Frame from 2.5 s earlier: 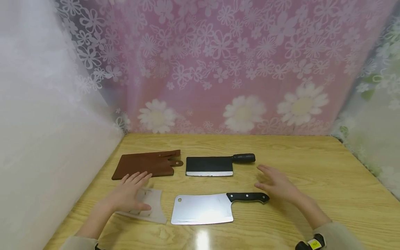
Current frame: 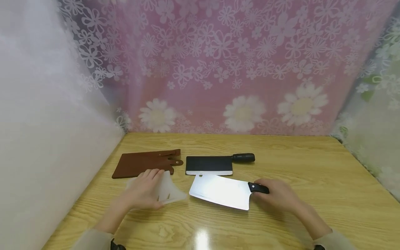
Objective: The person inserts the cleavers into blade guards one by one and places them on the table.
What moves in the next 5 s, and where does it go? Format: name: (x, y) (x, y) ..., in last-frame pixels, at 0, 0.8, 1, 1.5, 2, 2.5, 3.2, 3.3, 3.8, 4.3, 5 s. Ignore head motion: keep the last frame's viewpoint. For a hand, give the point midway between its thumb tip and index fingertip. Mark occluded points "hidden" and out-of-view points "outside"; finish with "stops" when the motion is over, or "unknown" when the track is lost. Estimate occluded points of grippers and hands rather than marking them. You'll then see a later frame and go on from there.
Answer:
silver cleaver with riveted black handle: (234, 192) (234, 179) (233, 178) (235, 177) (237, 183) (234, 189) (236, 199) (237, 199) (238, 200) (238, 210) (240, 214)
translucent white plastic blade guard: (156, 190) (175, 187) (174, 186) (176, 185) (177, 189) (173, 187) (177, 194) (177, 194) (178, 195) (174, 201) (173, 203)
left hand: (169, 186) (187, 184) (187, 185) (189, 184) (190, 187) (186, 186) (189, 193) (189, 193) (191, 195) (197, 204) (195, 205)
right hand: (257, 189) (259, 180) (259, 180) (260, 179) (259, 182) (256, 187) (258, 194) (258, 194) (261, 193) (261, 202) (265, 209)

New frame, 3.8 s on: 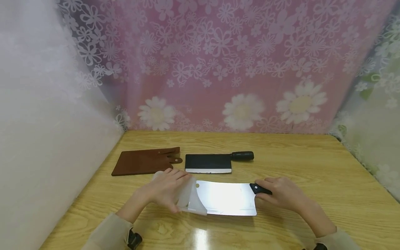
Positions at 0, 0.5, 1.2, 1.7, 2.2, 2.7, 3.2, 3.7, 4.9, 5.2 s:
silver cleaver with riveted black handle: (237, 197) (237, 207) (239, 211) (237, 210) (232, 208) (229, 207) (220, 203) (218, 199) (208, 198) (202, 196)
translucent white plastic blade guard: (177, 192) (173, 198) (173, 200) (177, 200) (178, 200) (180, 199) (193, 200) (196, 198) (190, 198) (185, 197)
left hand: (191, 192) (196, 201) (194, 202) (200, 204) (202, 202) (203, 201) (216, 203) (218, 201) (198, 197) (193, 196)
right hand: (259, 190) (260, 200) (263, 206) (261, 205) (258, 204) (255, 203) (246, 199) (242, 197) (232, 194) (225, 192)

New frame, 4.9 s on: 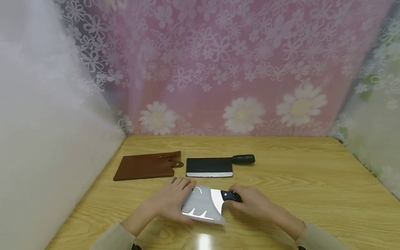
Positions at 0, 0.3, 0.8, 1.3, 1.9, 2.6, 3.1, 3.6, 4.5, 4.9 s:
silver cleaver with riveted black handle: (209, 201) (203, 200) (196, 201) stops
translucent white plastic blade guard: (191, 201) (186, 200) (180, 202) stops
black-bladed cleaver: (218, 166) (218, 166) (218, 166) (218, 166) (218, 166) (218, 167) (218, 167) (220, 171) (234, 171) (227, 174)
brown leather sheath: (148, 166) (148, 166) (148, 166) (148, 166) (148, 166) (146, 170) (143, 170) (148, 170) (163, 170) (167, 170)
left hand: (199, 201) (194, 199) (188, 201) (183, 189) (163, 161) (168, 168) (162, 166) (166, 169) (181, 170) (185, 171)
right hand: (233, 197) (226, 196) (220, 197) (227, 187) (252, 156) (240, 159) (238, 159) (244, 168) (260, 169) (256, 169)

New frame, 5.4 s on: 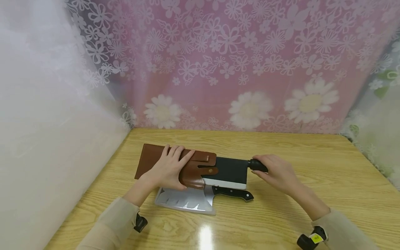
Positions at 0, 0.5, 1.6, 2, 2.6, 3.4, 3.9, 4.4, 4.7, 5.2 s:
black-bladed cleaver: (229, 172) (227, 175) (223, 174) (231, 167) (235, 166) (237, 167) (239, 162) (237, 159) (236, 154) (234, 153)
brown leather sheath: (177, 167) (178, 168) (184, 171) (188, 172) (191, 171) (192, 172) (193, 171) (193, 167) (194, 163) (194, 162)
left hand: (196, 169) (197, 171) (203, 173) (207, 174) (210, 175) (211, 175) (213, 173) (212, 169) (213, 164) (213, 163)
right hand: (257, 165) (259, 170) (244, 165) (242, 164) (242, 163) (242, 165) (239, 162) (237, 159) (237, 155) (237, 155)

